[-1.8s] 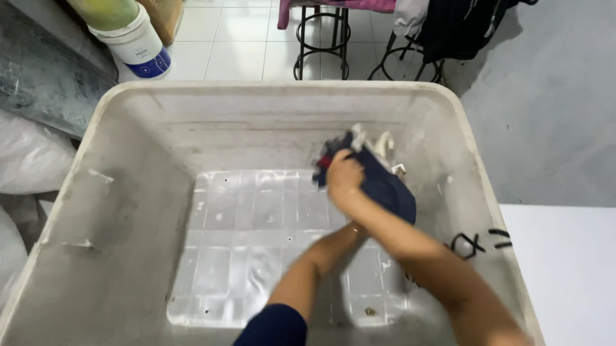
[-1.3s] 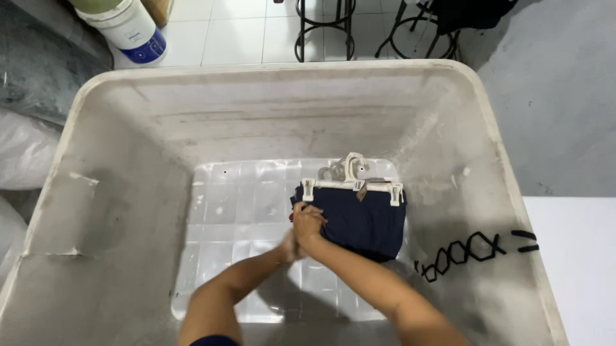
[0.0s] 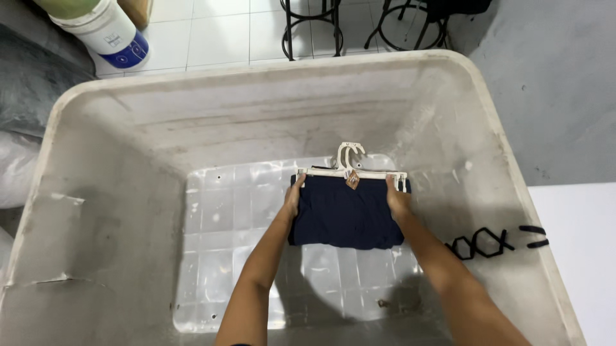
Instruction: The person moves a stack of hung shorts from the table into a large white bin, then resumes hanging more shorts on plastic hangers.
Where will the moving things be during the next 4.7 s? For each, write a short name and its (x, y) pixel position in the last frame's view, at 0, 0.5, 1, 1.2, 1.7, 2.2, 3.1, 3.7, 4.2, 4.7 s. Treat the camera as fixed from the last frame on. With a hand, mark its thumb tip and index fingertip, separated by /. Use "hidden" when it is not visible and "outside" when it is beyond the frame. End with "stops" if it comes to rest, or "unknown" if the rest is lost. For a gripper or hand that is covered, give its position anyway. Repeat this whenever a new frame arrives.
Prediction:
stack of navy shorts on white clip hangers: (347, 208) (342, 200) (347, 206) (350, 206) (352, 197) (352, 207) (349, 203) (360, 282) (363, 276) (367, 286)
left hand: (307, 174)/(298, 187) (308, 165)/(300, 177) (310, 182)/(287, 192) (310, 178)/(297, 191) (332, 208)/(322, 184) (338, 207)/(341, 180) (327, 213)/(310, 216) (333, 316)/(309, 305) (360, 327)/(386, 286) (370, 338)/(390, 300)
right hand: (389, 184)/(403, 199) (393, 162)/(402, 174) (385, 177)/(410, 177) (354, 206)/(356, 176) (361, 182)/(357, 171) (358, 258)/(330, 230) (359, 198)/(367, 175) (385, 275)/(377, 242) (387, 260)/(374, 237) (381, 256)/(370, 226)

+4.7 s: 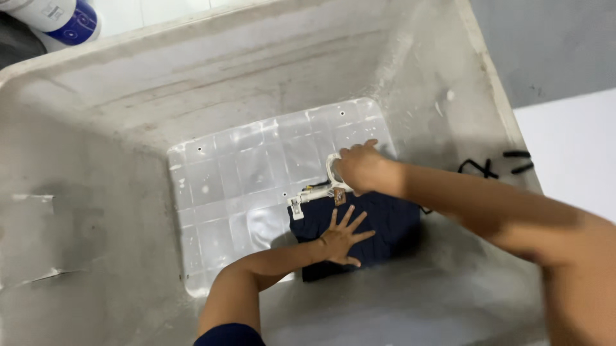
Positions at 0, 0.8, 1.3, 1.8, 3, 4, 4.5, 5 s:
left hand: (361, 274)/(377, 237) (579, 308)/(614, 271) outside outside outside outside outside outside
right hand: (359, 198)/(345, 170) outside outside outside outside outside unknown

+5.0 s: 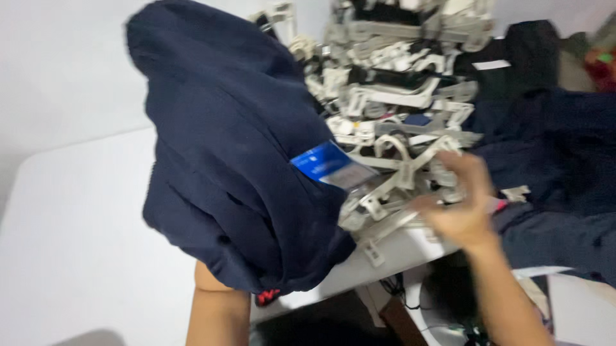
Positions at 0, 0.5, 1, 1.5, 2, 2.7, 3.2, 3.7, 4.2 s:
navy shorts with red NY logo and blue tag: (245, 154) (238, 237) (243, 244) (239, 214) (244, 215) (228, 231) (210, 193) (194, 210) (208, 204)
left hand: (222, 159)/(232, 161) (186, 186)/(190, 173) (179, 198)/(195, 188) (126, 165)/(125, 143) (209, 212)/(203, 218) (184, 256)/(182, 262) (201, 260)/(164, 246) (135, 240)/(136, 254) (179, 272)/(141, 262)
right hand: (420, 205)/(443, 160) (265, 256)/(273, 227) (213, 204)/(198, 180) (210, 149)/(204, 110) (264, 244)/(253, 237) (259, 258)/(251, 264) (246, 243)/(243, 226) (248, 170)/(250, 163) (234, 240)/(232, 237)

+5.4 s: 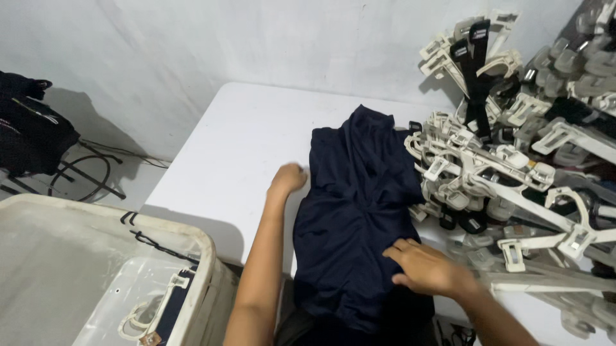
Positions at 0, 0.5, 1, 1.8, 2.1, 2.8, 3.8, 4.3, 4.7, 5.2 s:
navy shorts with red NY logo and blue tag: (360, 216) (351, 198) (351, 194) (346, 213) (348, 202) (348, 207) (342, 217) (340, 219) (334, 199) (333, 202)
left hand: (308, 178)/(302, 179) (308, 107)/(303, 112) (346, 113)/(331, 110) (299, 119)/(288, 119) (308, 140)/(298, 134) (316, 252)/(295, 240) (291, 249)/(290, 243) (315, 126)/(303, 125) (292, 119)/(282, 116) (281, 262)/(301, 255)
right hand: (396, 286)/(386, 261) (347, 217)/(351, 192) (361, 128)/(369, 120) (373, 129)/(377, 123) (369, 146)/(376, 142) (373, 291)/(364, 257) (390, 235)/(389, 236) (393, 140)/(395, 140) (388, 115)/(394, 110) (348, 274)/(341, 261)

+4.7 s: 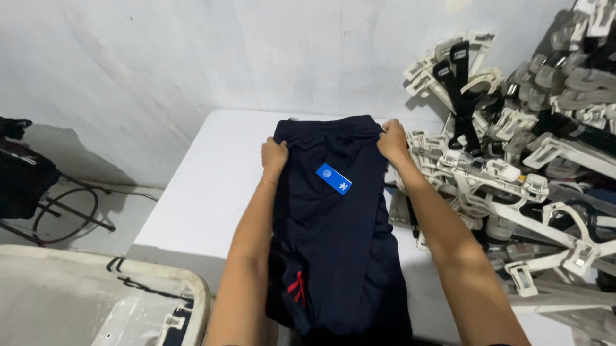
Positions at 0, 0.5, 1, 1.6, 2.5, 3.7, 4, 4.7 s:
navy shorts with red NY logo and blue tag: (335, 226) (335, 233) (335, 233) (336, 233) (341, 237) (339, 242) (338, 242) (340, 255)
left hand: (286, 148)/(275, 145) (286, 302)/(305, 291) (309, 142)/(301, 131) (281, 268)/(269, 276) (302, 226)/(297, 205) (295, 273)/(282, 237) (328, 315)/(297, 243) (260, 287)/(259, 264)
right hand: (382, 138)/(387, 132) (358, 312)/(349, 298) (354, 217)/(355, 214) (396, 316)/(395, 313) (375, 234)/(381, 229) (369, 256)/(378, 253) (352, 293)/(357, 256) (430, 236)/(421, 222)

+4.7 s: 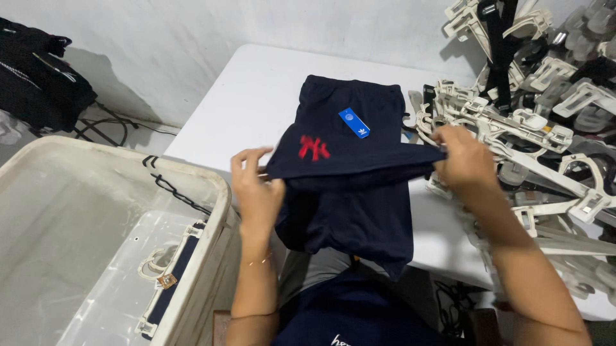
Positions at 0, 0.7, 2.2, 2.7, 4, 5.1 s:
navy shorts with red NY logo and blue tag: (350, 165) (348, 180) (345, 182) (347, 197) (346, 201) (340, 194)
left hand: (274, 180)/(276, 156) (263, 251)/(279, 239) (289, 129)/(303, 110) (293, 194)/(307, 182) (306, 153)/(303, 145) (499, 238)/(482, 222)
right hand: (438, 164)/(433, 148) (435, 271)/(420, 272) (408, 146)/(405, 133) (405, 215)/(396, 188) (402, 166)/(407, 153) (548, 196)/(544, 196)

